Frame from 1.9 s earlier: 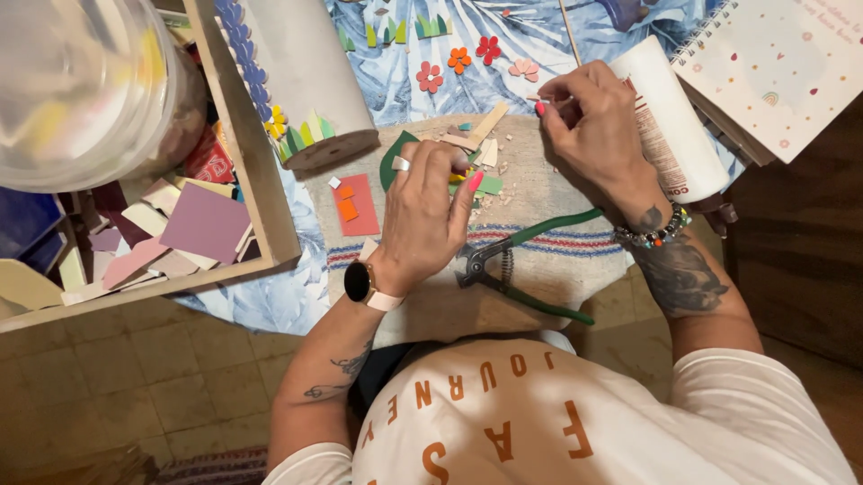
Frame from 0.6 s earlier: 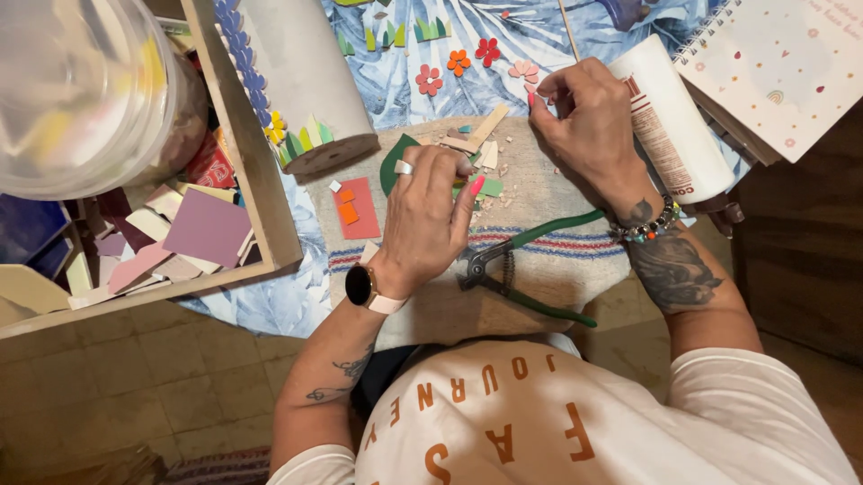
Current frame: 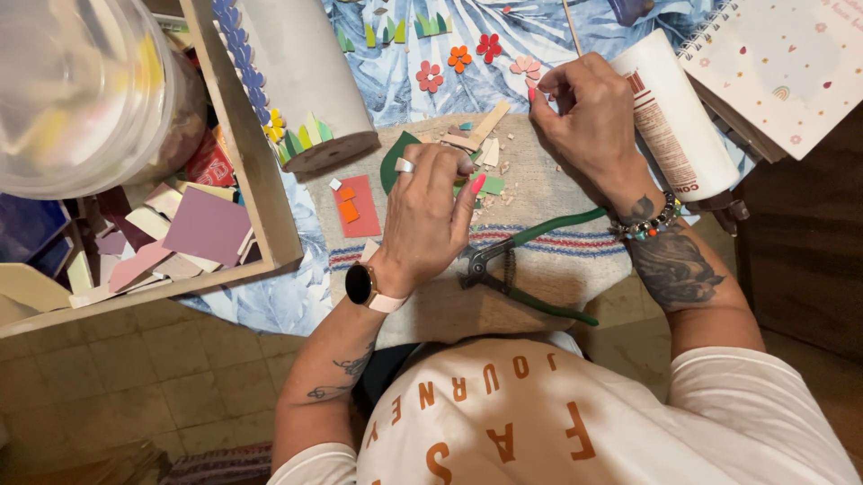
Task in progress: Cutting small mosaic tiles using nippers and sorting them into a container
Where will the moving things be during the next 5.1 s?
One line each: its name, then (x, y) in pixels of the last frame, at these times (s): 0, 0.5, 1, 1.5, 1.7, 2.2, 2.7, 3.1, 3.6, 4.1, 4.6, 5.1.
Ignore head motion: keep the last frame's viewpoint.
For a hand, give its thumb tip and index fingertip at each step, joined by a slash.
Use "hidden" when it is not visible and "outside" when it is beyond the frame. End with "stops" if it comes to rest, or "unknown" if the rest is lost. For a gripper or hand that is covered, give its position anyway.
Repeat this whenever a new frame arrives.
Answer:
green-handled tile nippers: (510, 265) (510, 265) (510, 265) (511, 261) (516, 257) (655, 214) (600, 197) (618, 198) (648, 189) (637, 193) (631, 191) (624, 191)
small pale pink tile piece: hidden hidden hidden hidden (400, 228) (400, 228) (403, 250) (405, 267) (408, 288) stops
larger pink square tile piece: (369, 251) (369, 251) (369, 251) (369, 251) (369, 251) (369, 251) (369, 251) (369, 251) (369, 251) (379, 239) (404, 255) (404, 255)
left hand: (471, 181)/(466, 172) (473, 183)/(467, 174) (469, 183)/(468, 175) (460, 221)/(445, 209) (394, 297)/(374, 283) (367, 286)/(367, 268) (392, 248)/(392, 245) (392, 267)/(392, 261) (404, 308)/(393, 298) (372, 270)/(357, 268) (374, 285)/(357, 282) (443, 165)/(463, 145)
right hand: (542, 88)/(549, 88) (543, 88)/(550, 88) (555, 146)/(571, 120) (519, 312)/(545, 297) (526, 307)/(549, 296) (702, 305)/(689, 286) (647, 266)/(638, 260) (663, 268)/(649, 252) (693, 262)/(667, 254) (676, 272)/(654, 255) (670, 268)/(650, 259) (665, 267)/(632, 252)

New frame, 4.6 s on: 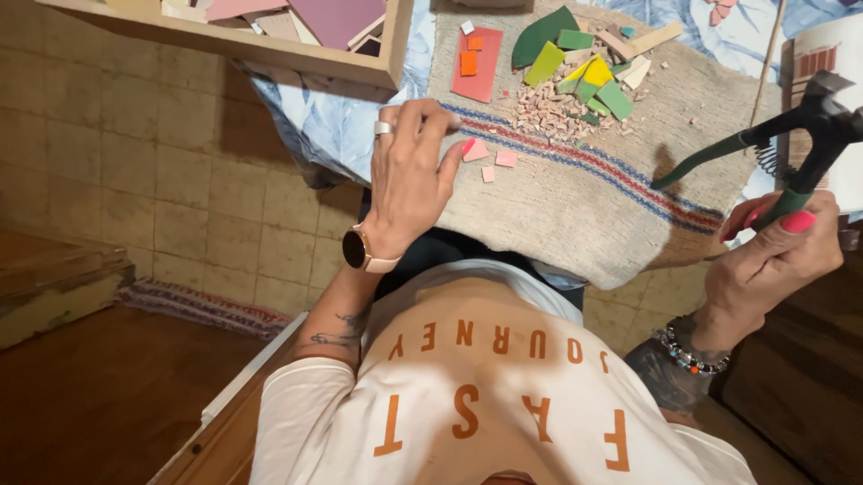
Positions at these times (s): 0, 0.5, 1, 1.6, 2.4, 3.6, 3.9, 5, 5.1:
green-handled tile nippers: (789, 144) (788, 149) (795, 144) (801, 139) (798, 143) (779, 126) (798, 132) stops
narrow dark green tile strip: hidden hidden (608, 67) (551, 119) stops
left hand: (463, 142)/(453, 128) (590, 52)/(625, 38) (609, 55)/(623, 40) (547, 69)/(564, 53) (553, 45)/(568, 50) (461, 166)/(465, 155) (453, 159)/(455, 145) (450, 159)/(454, 154) (449, 161)/(456, 155)
right hand: (807, 222)/(758, 228) (790, 227)/(738, 218) (800, 221)/(735, 220) (804, 217)/(735, 217) (797, 218)/(735, 218) (786, 199)/(737, 205) (804, 201)/(747, 209) stops

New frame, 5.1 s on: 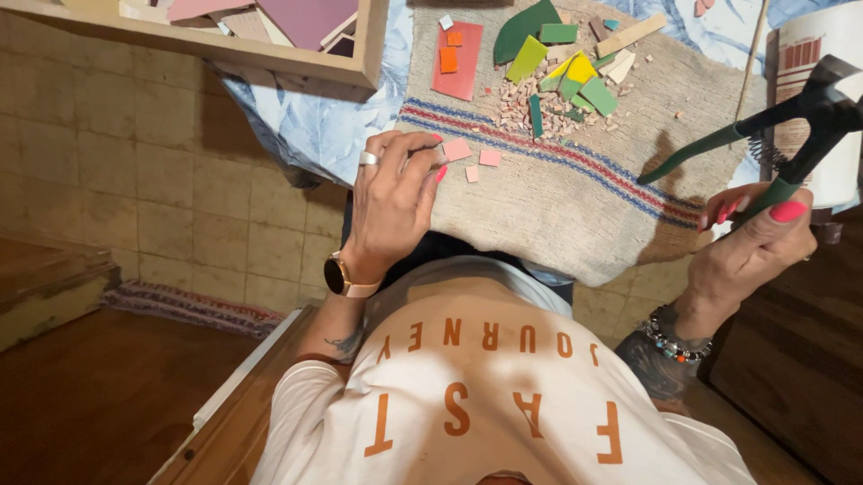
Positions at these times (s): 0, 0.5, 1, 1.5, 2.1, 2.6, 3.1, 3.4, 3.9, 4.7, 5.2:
green-handled tile nippers: (785, 135) (783, 136) (781, 136) (773, 131) (766, 127) (764, 124) (748, 178) (697, 155) (732, 74) (676, 30) (651, 37)
small pale pink tile piece: (472, 174) (472, 174) (476, 180) (475, 188) (478, 191) (473, 192) (445, 193) (470, 201) (609, 65) (594, 44) (600, 53)
left hand: (431, 166)/(438, 160) (470, 183)/(460, 168) (468, 181)/(465, 176) (474, 187)/(467, 181) (474, 196)/(468, 189) (468, 197)/(467, 192) (438, 210)/(439, 199) (463, 219)/(466, 211) (602, 71)/(610, 63) (584, 59)/(583, 22) (588, 70)/(591, 33)
right hand: (792, 208)/(738, 212) (787, 210)/(736, 214) (786, 209)/(733, 207) (780, 207)/(726, 208) (698, 184)/(772, 141) (696, 185)/(784, 164) (680, 215)/(685, 165) (641, 190)/(638, 161) (654, 99)/(670, 106) (577, 73)/(603, 67) (578, 83)/(607, 46)

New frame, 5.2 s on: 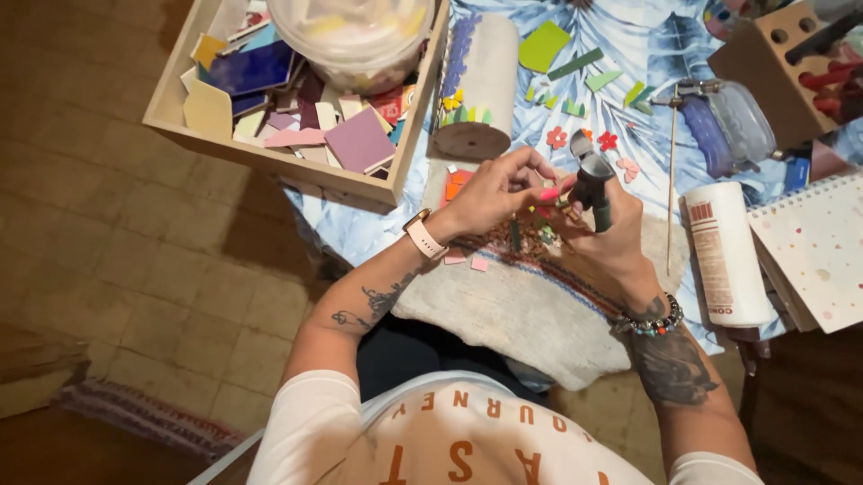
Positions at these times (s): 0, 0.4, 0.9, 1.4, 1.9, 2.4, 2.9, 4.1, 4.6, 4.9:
green-handled tile nippers: (591, 178) (582, 186) (590, 189) (583, 183) (565, 198) stops
small pale pink tile piece: (560, 187) (555, 193) (553, 201) (541, 188) (528, 173) (532, 180) stops
left hand: (551, 195)/(552, 173) (544, 203)/(549, 182) (548, 208)/(541, 220) (506, 147)/(505, 169) (527, 163)/(516, 180) (531, 172)/(519, 186) (529, 174)/(518, 187) stops
right hand: (546, 204)/(563, 181) (536, 208)/(557, 189) (554, 213)/(569, 201) (592, 211)/(594, 184) (582, 226)/(585, 194) (581, 232)/(588, 204) (580, 227)/(589, 208) (578, 225)/(585, 197) (577, 226)/(584, 202) (578, 226)/(584, 206)

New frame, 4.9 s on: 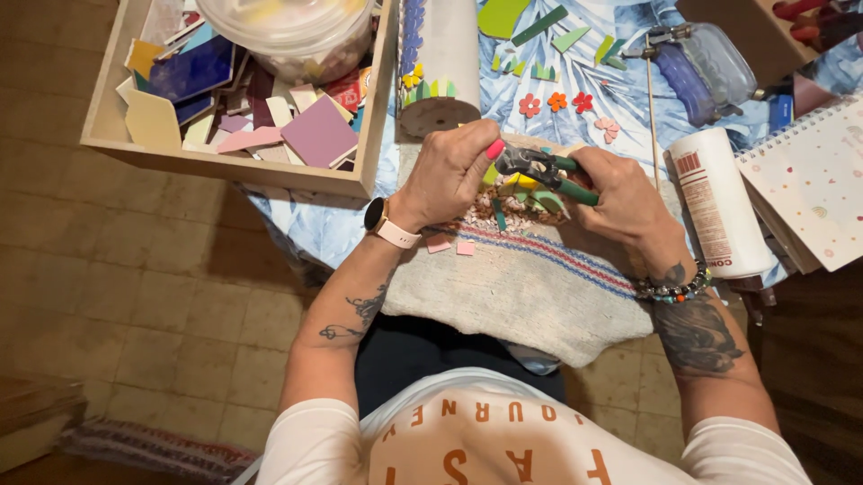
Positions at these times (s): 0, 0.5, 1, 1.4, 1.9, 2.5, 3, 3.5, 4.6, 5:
left hand: (498, 145)/(498, 156) (497, 145)/(500, 152) (491, 152)/(510, 147) (494, 146)/(502, 146) (498, 144)/(496, 156) (494, 147)/(495, 157) (490, 154)/(511, 146) (488, 160)/(510, 153) stops

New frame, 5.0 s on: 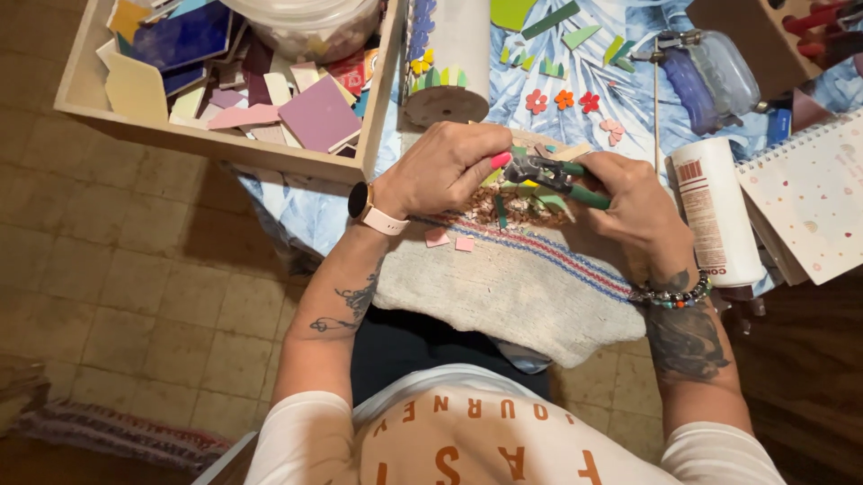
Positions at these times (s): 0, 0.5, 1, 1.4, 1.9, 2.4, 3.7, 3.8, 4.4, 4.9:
left hand: (500, 156)/(523, 153) (506, 149)/(515, 153) (519, 141)/(512, 158) (516, 144)/(510, 160) (514, 145)/(510, 159) (514, 146)/(510, 153) (516, 142)/(512, 155) (516, 141)/(512, 155) (517, 142)/(514, 154) (506, 152)/(514, 155)

